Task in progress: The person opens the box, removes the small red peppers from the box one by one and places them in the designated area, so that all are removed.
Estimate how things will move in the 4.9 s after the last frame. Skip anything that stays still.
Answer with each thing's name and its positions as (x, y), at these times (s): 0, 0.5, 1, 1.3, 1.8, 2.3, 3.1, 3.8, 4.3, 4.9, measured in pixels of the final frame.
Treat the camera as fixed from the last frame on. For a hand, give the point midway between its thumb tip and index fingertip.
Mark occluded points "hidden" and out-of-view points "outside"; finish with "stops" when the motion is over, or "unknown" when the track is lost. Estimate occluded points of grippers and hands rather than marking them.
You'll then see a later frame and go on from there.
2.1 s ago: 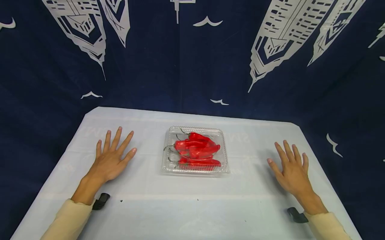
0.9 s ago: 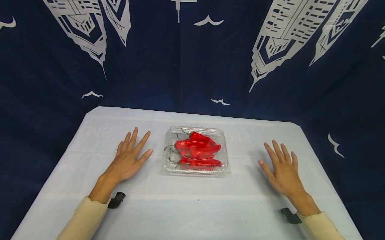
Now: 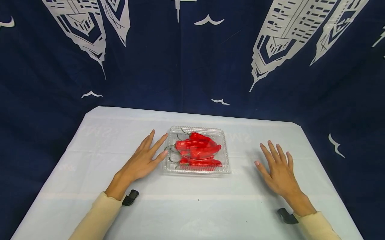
left hand: (171, 144) (177, 146) (180, 146) stops

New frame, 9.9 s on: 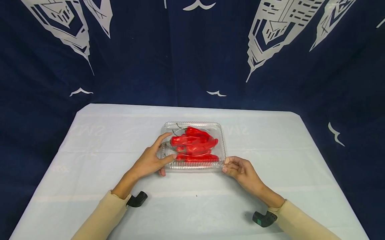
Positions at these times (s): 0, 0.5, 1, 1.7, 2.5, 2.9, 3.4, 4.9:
left hand: (178, 145) (178, 145) (178, 144) (178, 144) (177, 144) (177, 144) (174, 142) (171, 141)
right hand: (227, 169) (227, 169) (229, 167) (231, 167) (230, 168) (232, 168) (232, 167) (232, 153)

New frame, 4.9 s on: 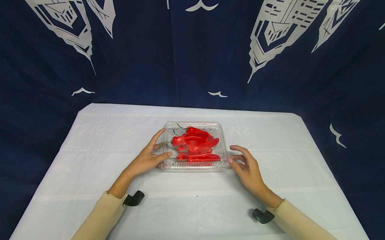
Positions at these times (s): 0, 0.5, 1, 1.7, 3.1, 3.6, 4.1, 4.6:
left hand: (173, 141) (169, 145) (168, 147) (167, 147) (168, 150) (169, 156) (170, 158) (169, 160)

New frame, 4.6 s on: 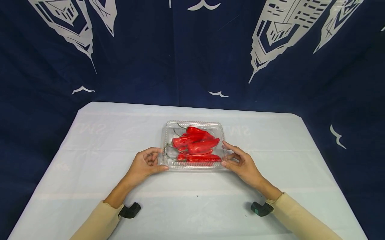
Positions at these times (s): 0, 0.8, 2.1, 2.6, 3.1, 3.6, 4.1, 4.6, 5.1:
left hand: (170, 160) (170, 165) (170, 168) (169, 167) (169, 166) (169, 164) (168, 163) (165, 159) (163, 151)

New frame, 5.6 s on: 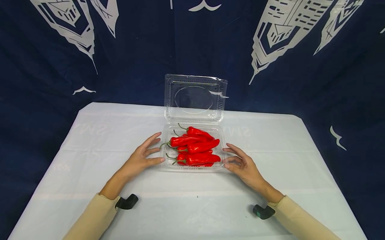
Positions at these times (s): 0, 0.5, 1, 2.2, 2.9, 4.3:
right hand: (230, 155) (230, 155) (230, 154) (226, 142) (207, 156) (201, 163)

